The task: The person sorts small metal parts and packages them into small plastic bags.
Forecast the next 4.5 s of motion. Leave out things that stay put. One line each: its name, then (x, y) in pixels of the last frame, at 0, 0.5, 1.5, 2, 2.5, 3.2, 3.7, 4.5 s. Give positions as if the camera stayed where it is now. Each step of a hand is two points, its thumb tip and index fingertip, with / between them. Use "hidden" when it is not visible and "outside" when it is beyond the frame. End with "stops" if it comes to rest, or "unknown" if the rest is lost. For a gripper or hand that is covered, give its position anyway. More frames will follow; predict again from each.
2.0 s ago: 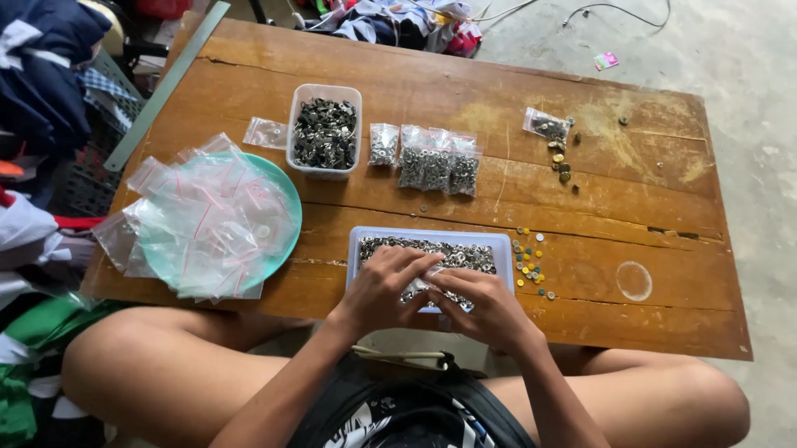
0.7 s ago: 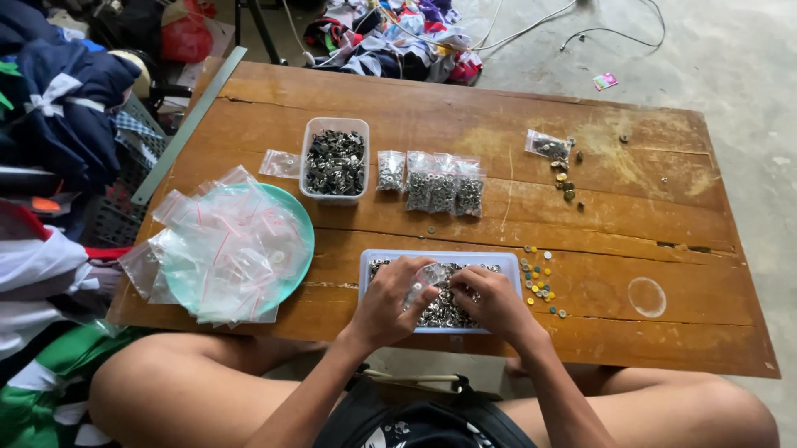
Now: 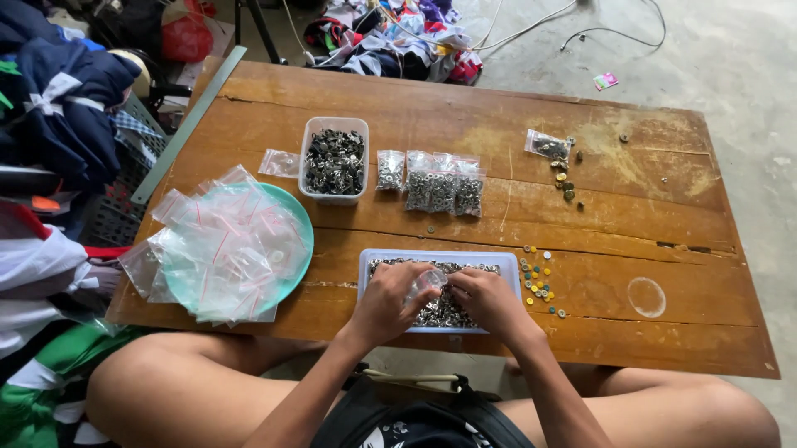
small clear zip bag with metal parts: (426, 285) (427, 289) (431, 292) (431, 293) (420, 278) (414, 276) (412, 273) (428, 288)
left hand: (438, 294)/(436, 269) (441, 298)/(439, 273) (445, 304)/(439, 275) (447, 307)/(441, 276) (436, 286)/(434, 266) (436, 286)/(429, 260) (431, 282)/(429, 258) (448, 306)/(439, 272)
right hand: (452, 288)/(445, 283) (455, 288)/(447, 281) (460, 286)/(449, 273) (452, 290)/(449, 279) (475, 266)/(471, 259) (444, 293)/(434, 284) (476, 275)/(476, 267) (460, 286)/(451, 274)

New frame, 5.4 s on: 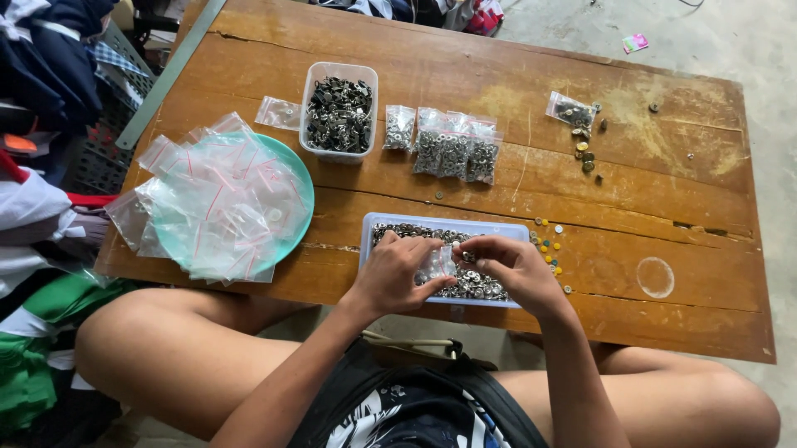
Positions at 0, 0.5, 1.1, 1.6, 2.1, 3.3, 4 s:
right hand: (473, 261)/(459, 244) (457, 271)/(455, 253) (463, 277)/(451, 256) (463, 269)/(444, 249) (465, 254)/(452, 245) (461, 255)/(457, 245) (473, 263)/(458, 246)

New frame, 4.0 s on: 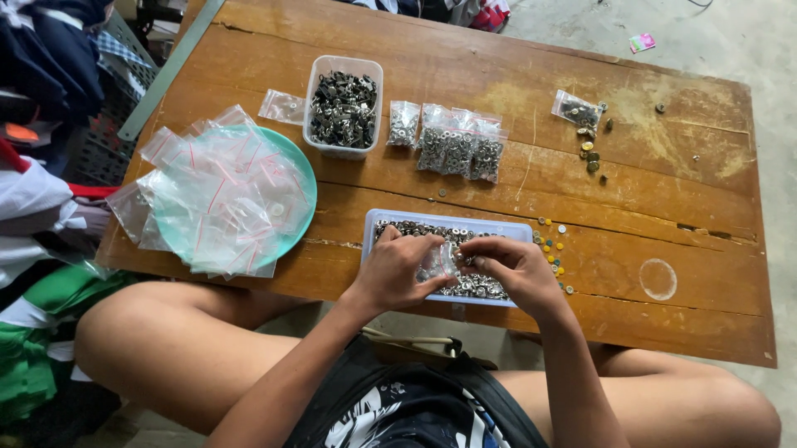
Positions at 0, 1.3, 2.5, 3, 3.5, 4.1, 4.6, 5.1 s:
small clear zip bag with metal parts: (436, 261) (431, 256) (433, 256) (431, 256) (414, 242) (416, 246) stops
left hand: (450, 283)/(445, 245) (452, 271)/(440, 242) (453, 269)/(441, 242) (454, 272)/(442, 245) (441, 256)/(424, 229) (444, 257)/(428, 235) stops
right hand: (478, 262)/(463, 244) (481, 249)/(468, 240) (459, 265)/(451, 248) (478, 248)/(474, 240) (455, 262)/(449, 246) (467, 254)/(456, 237) (470, 244)/(468, 237) (440, 262)/(435, 259)

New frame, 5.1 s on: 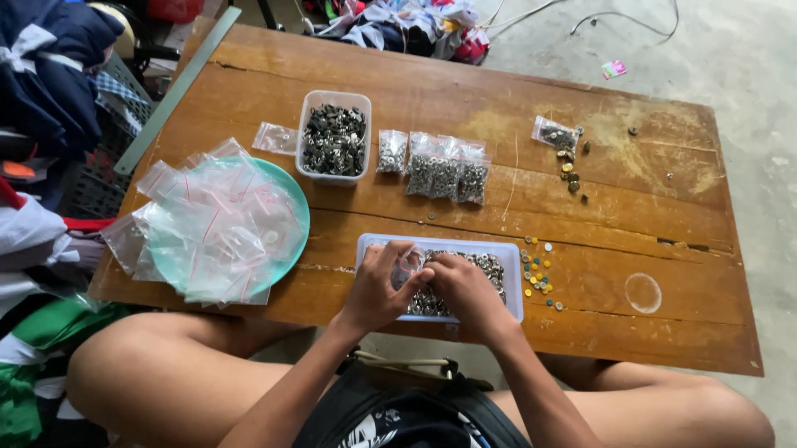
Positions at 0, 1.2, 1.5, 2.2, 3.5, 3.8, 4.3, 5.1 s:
small clear zip bag with metal parts: (407, 266) (403, 266) (402, 265) (403, 267) (419, 279) (423, 285) stops
handful of small silver metal parts: hidden hidden (440, 273) (468, 270) (467, 267) (461, 274) (452, 276) (449, 276)
left hand: (432, 276)/(417, 256) (428, 272)/(415, 252) (428, 273)/(415, 254) (429, 275)/(414, 256) (443, 295)/(433, 264) (440, 300)/(435, 270) stops
right hand: (429, 279)/(424, 276) (414, 294)/(425, 285) (437, 285)/(423, 270) (466, 274)/(455, 263) (473, 273)/(455, 255) (468, 282)/(440, 267) (455, 281)/(439, 264) (444, 277)/(434, 260)

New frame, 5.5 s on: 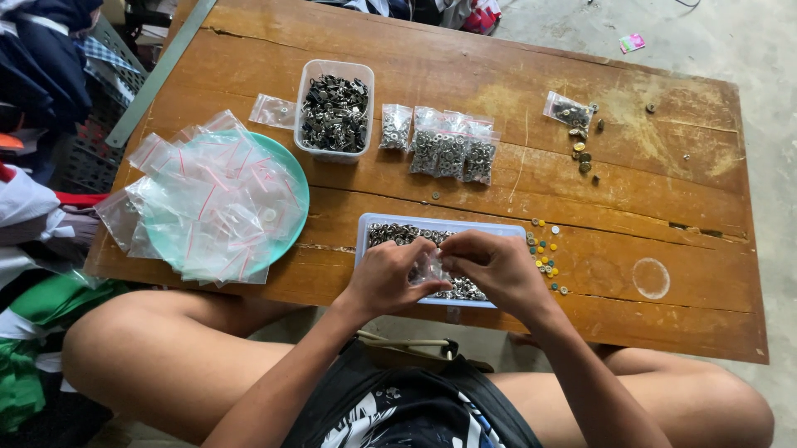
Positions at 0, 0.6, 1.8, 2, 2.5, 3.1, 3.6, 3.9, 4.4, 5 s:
small clear zip bag with metal parts: (427, 268) (421, 265) (433, 254) (429, 260) (429, 253) (411, 238) (402, 235) (404, 241) (405, 238) (409, 251)
left hand: (445, 286)/(433, 255) (441, 280)/(434, 254) (442, 276)/(438, 261) (437, 272)/(433, 263) (443, 274)/(434, 254) (433, 248)/(424, 227) (431, 240)/(417, 232) (434, 252)/(418, 231) (426, 241)/(417, 238) (430, 258)/(421, 251)
right hand: (448, 263)/(435, 245) (454, 273)/(447, 276) (466, 248)/(456, 249) (454, 262)/(440, 259) (454, 258)/(441, 252) (473, 239)/(458, 222) (483, 258)/(475, 247) (439, 263)/(425, 247) (462, 270)/(456, 269) (424, 259)/(430, 251)

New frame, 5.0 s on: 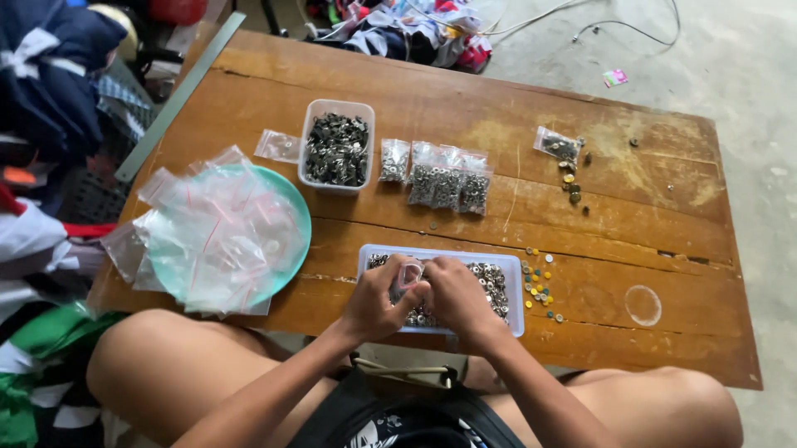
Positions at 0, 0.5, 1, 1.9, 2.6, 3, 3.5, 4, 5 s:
small clear zip bag with metal parts: (405, 279) (399, 275) (425, 287) (427, 287) (426, 287) (428, 290) (428, 290) (429, 287) (424, 283)
handful of small silver metal parts: hidden (446, 275) (460, 272) (462, 273) (462, 276) (457, 281) (450, 283) hidden hidden
left hand: (426, 285)/(416, 278) (422, 278)/(411, 273) (444, 299)/(429, 284) (444, 302)/(434, 283) (440, 300)/(430, 281) (443, 302)/(434, 283) (448, 305)/(438, 282) (448, 303)/(437, 284) (444, 296)/(433, 282)
right hand: (420, 285)/(426, 277) (441, 282)/(432, 272) (472, 278)/(451, 259) (456, 274)/(450, 259) (460, 267)/(451, 264) (461, 283)/(444, 271) (445, 285)/(436, 276) (443, 279)/(431, 271) (446, 278)/(433, 275)

